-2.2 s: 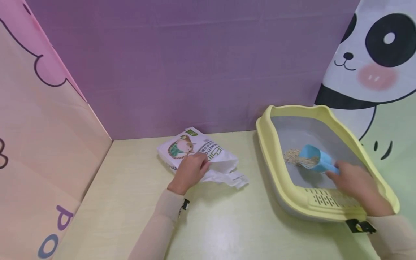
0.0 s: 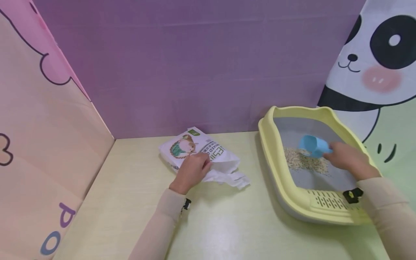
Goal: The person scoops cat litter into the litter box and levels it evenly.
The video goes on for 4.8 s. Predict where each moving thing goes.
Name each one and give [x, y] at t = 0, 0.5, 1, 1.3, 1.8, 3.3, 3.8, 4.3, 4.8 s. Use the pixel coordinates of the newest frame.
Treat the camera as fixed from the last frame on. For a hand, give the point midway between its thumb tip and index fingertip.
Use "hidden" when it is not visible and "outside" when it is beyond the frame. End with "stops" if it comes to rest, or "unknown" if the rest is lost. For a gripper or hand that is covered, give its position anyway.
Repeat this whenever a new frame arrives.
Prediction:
blue plastic scoop: [315, 147] [320, 146] [324, 145] [321, 142] [320, 134] [248, 166] [237, 176] [229, 175] [227, 177]

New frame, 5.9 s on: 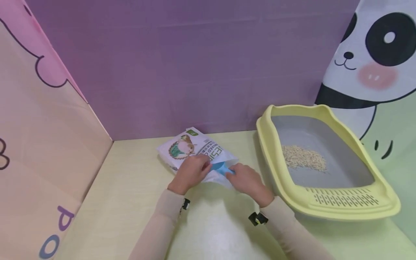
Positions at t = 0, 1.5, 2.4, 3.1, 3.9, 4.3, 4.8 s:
right hand: [229, 176] [224, 168] [227, 167] [226, 167] [224, 167] [228, 171] [233, 173]

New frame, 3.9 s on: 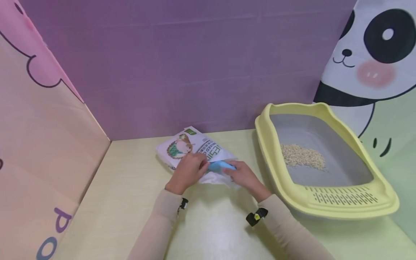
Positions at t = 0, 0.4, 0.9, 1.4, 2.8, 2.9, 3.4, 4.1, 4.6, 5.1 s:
blue plastic scoop: [220, 167] [221, 167] [223, 167] [224, 167] [225, 169] [225, 169] [227, 167] [230, 173] [242, 170] [261, 147]
right hand: [223, 166] [227, 171] [231, 172] [232, 173] [238, 177] [238, 176] [240, 176] [253, 184] [267, 186] [283, 168]

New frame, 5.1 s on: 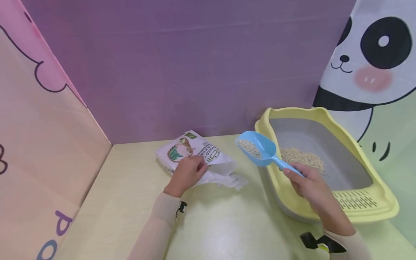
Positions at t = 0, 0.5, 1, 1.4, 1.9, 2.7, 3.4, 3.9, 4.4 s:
blue plastic scoop: [261, 150] [274, 140] [292, 131] [304, 132] [311, 137] [319, 140] [319, 142] [319, 145] [319, 148]
right hand: [283, 171] [294, 163] [310, 153] [319, 149] [324, 151] [334, 153] [335, 153] unknown

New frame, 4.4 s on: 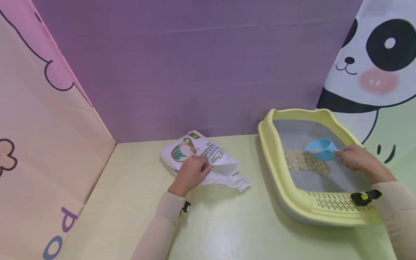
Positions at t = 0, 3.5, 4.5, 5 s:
blue plastic scoop: [323, 149] [315, 145] [309, 143] [313, 143]
right hand: [339, 157] [328, 153] [321, 150] unknown

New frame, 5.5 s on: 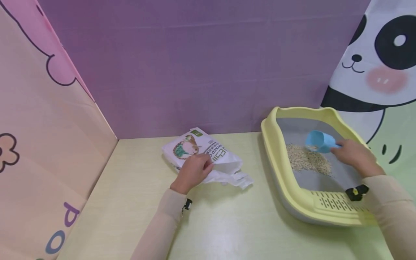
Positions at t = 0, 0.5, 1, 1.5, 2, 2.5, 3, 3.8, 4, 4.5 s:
blue plastic scoop: [322, 142] [328, 142] [330, 141] [325, 134] [310, 124] [285, 132] [263, 150] [250, 162] [249, 167] [241, 177]
right hand: [337, 150] [344, 150] [347, 146] [342, 145] [325, 136] [302, 138] [280, 154] [268, 168] [268, 172] [259, 181]

